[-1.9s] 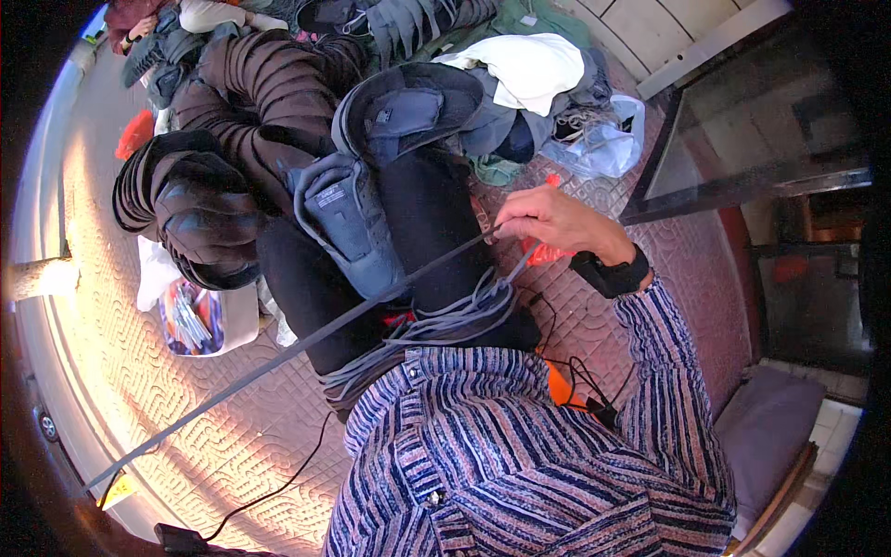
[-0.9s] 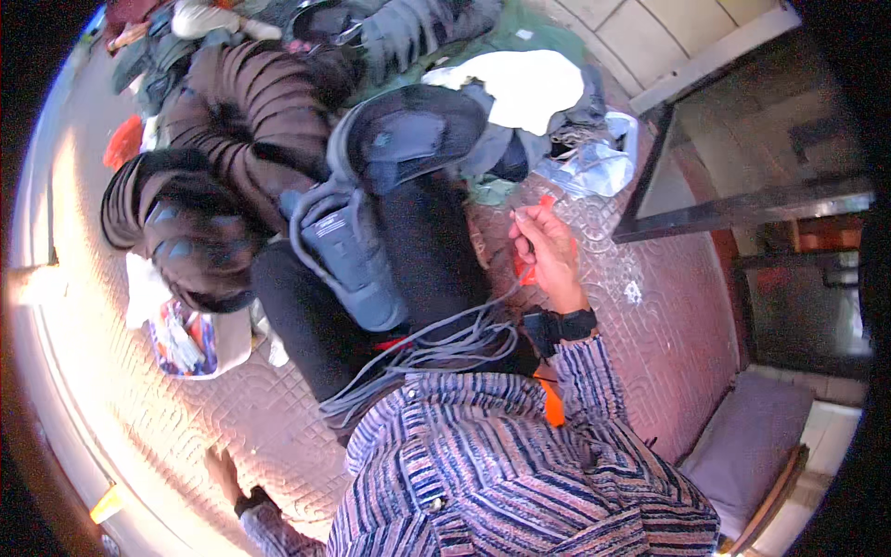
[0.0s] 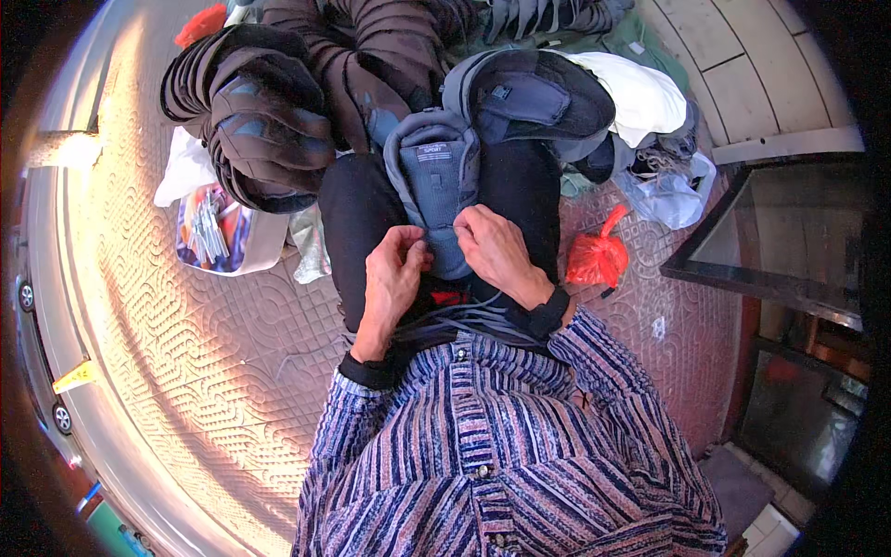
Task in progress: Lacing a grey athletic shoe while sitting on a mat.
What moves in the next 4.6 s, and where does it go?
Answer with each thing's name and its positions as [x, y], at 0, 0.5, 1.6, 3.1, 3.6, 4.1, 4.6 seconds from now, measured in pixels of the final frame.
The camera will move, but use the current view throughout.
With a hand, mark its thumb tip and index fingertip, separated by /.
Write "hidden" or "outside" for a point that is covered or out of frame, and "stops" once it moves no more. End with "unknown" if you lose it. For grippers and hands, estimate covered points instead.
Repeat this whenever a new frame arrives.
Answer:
left hand: [421, 243]/[421, 234] [420, 243]/[421, 235] [436, 224]/[435, 252] [441, 222]/[437, 250] [442, 223]/[430, 246] stops

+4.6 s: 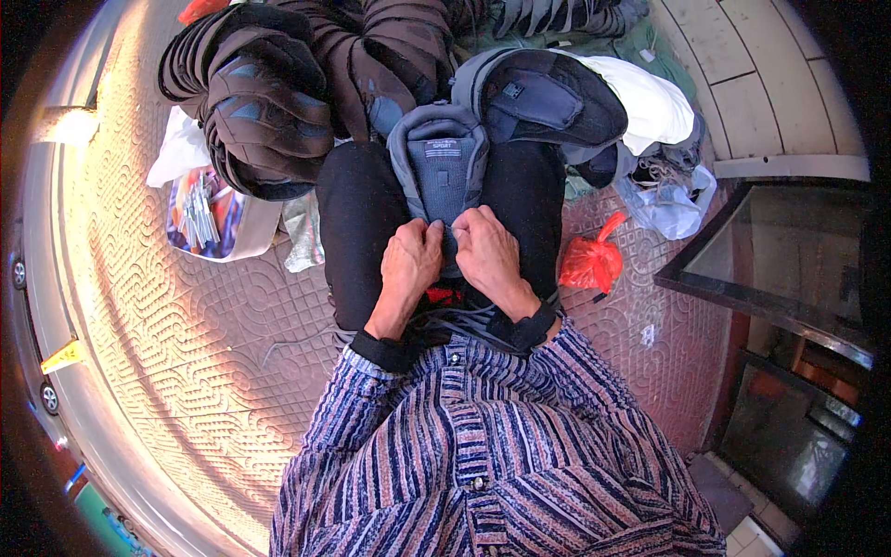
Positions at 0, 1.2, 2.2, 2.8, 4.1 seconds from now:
grey athletic shoe upper: [440, 188] [443, 187] [421, 186] [421, 186] [431, 186]
grey shoelace: [473, 308] [443, 232] [444, 228] [444, 227] [457, 228]
left hand: [437, 221]/[427, 243] [428, 237]/[418, 216] [120, 329]/[116, 323] [190, 244]/[186, 238] [447, 222]/[452, 214]
right hand: [463, 230]/[464, 224] [460, 229]/[461, 209] [688, 306]/[674, 287] [737, 301]/[731, 286] [474, 226]/[478, 227]

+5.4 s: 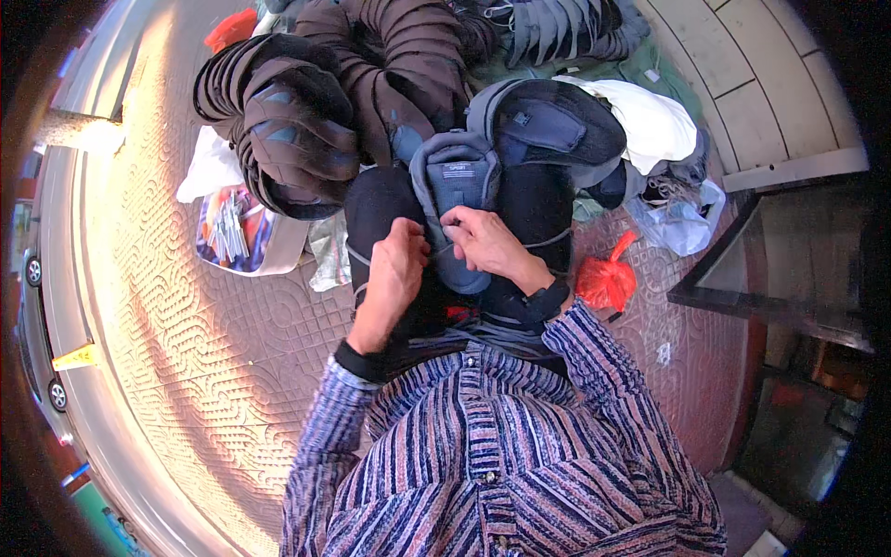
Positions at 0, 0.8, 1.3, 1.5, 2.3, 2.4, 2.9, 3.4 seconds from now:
grey shoelace: [441, 251] [447, 245] [451, 247] [442, 243] [494, 216] [490, 224] [496, 234] [495, 238]
left hand: [416, 243]/[423, 227] [435, 253]/[434, 254] [443, 250]/[437, 253] [423, 232]/[422, 214] [455, 167]/[461, 163] [449, 166]/[462, 166] [473, 193]/[476, 185] [470, 214]/[472, 196]
right hand: [451, 228]/[445, 227] [460, 244]/[460, 247] [458, 239]/[462, 246] [458, 242]/[458, 243] [509, 127]/[499, 136] [503, 138]/[486, 140] [487, 174]/[476, 168] [483, 174]/[478, 173]

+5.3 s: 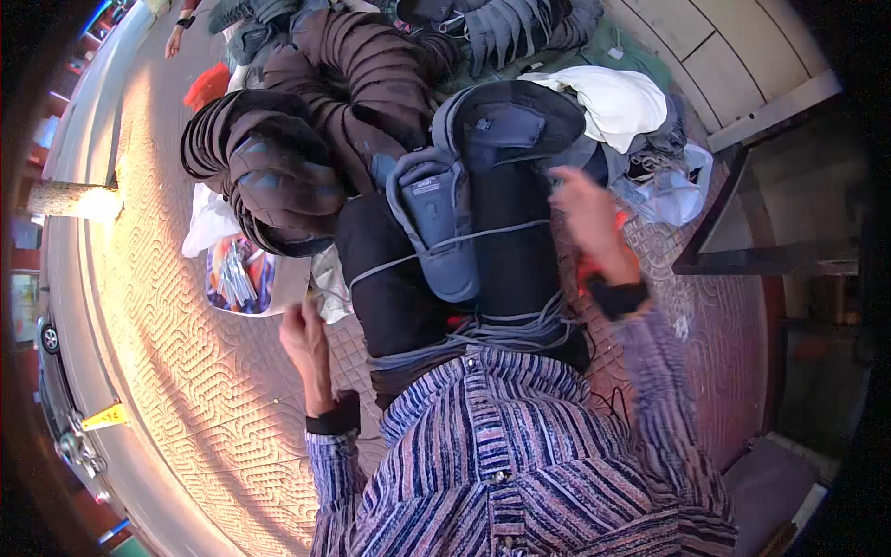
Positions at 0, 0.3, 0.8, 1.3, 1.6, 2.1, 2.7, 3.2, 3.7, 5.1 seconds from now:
grey shoelace: [443, 245] [457, 244] [458, 242] [434, 253] [438, 252] [443, 247] [439, 247] [385, 272] [432, 267] [421, 243]
left hand: [326, 298]/[338, 303] [448, 241]/[453, 234] [447, 238]/[456, 237] [407, 238]/[407, 229] [410, 240]/[407, 236] [413, 236]/[409, 233] [288, 254]/[293, 247] [146, 296]/[149, 287] [411, 245]/[411, 244] [414, 244]/[409, 246]
right hand: [575, 201]/[563, 188] [481, 239]/[479, 235] [476, 241]/[474, 235] [458, 245]/[454, 238] [463, 242]/[459, 231] [460, 230]/[471, 224] [507, 257]/[512, 246] [420, 265]/[421, 253] [453, 295]/[442, 275] [428, 232]/[428, 237]

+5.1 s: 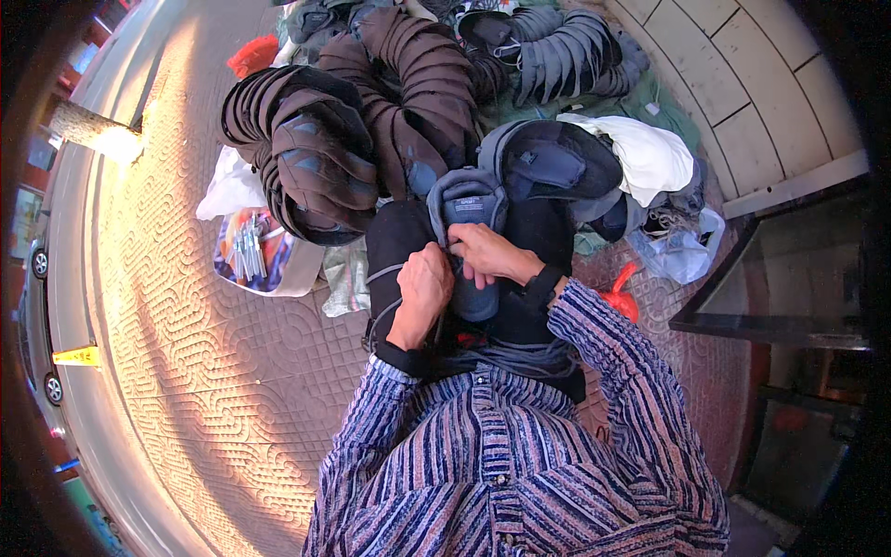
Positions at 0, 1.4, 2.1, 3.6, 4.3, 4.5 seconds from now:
grey shoelace: [448, 256] [490, 250] [482, 245] [501, 225] [475, 258] [471, 257]
left hand: [441, 256]/[436, 257] [480, 241]/[480, 229] [472, 229]/[478, 220] [472, 185]/[476, 181] [465, 204]/[475, 190] [467, 203]/[474, 190]
right hand: [457, 247]/[455, 252] [510, 246]/[511, 241] [503, 240]/[501, 232] [722, 88]/[672, 64] [494, 234]/[497, 232] [493, 237]/[495, 236]

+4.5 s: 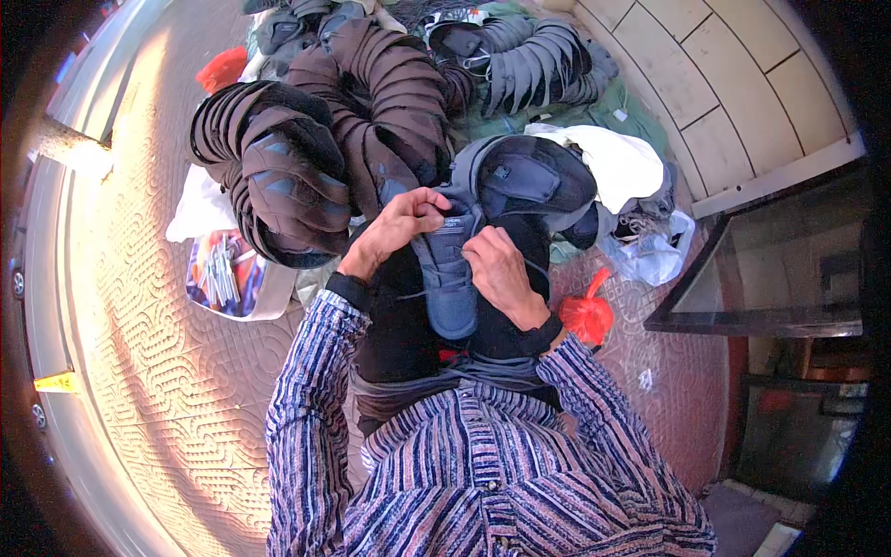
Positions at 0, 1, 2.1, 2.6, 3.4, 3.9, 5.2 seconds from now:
grey shoelace: [448, 276] [447, 273] [443, 272] [438, 269] [430, 266] [444, 275] [373, 295]
left hand: [442, 222]/[448, 208] [442, 237]/[450, 215] [443, 233]/[448, 219] [443, 228]/[448, 220] [365, 263]/[363, 268] [426, 264]/[420, 254] [322, 312]/[323, 307]
right hand: [469, 254]/[471, 254] [462, 253]/[463, 250] [460, 253]/[454, 235] [457, 256]/[450, 243] [491, 269]/[491, 269] [458, 254]/[460, 244] [412, 281]/[417, 287]

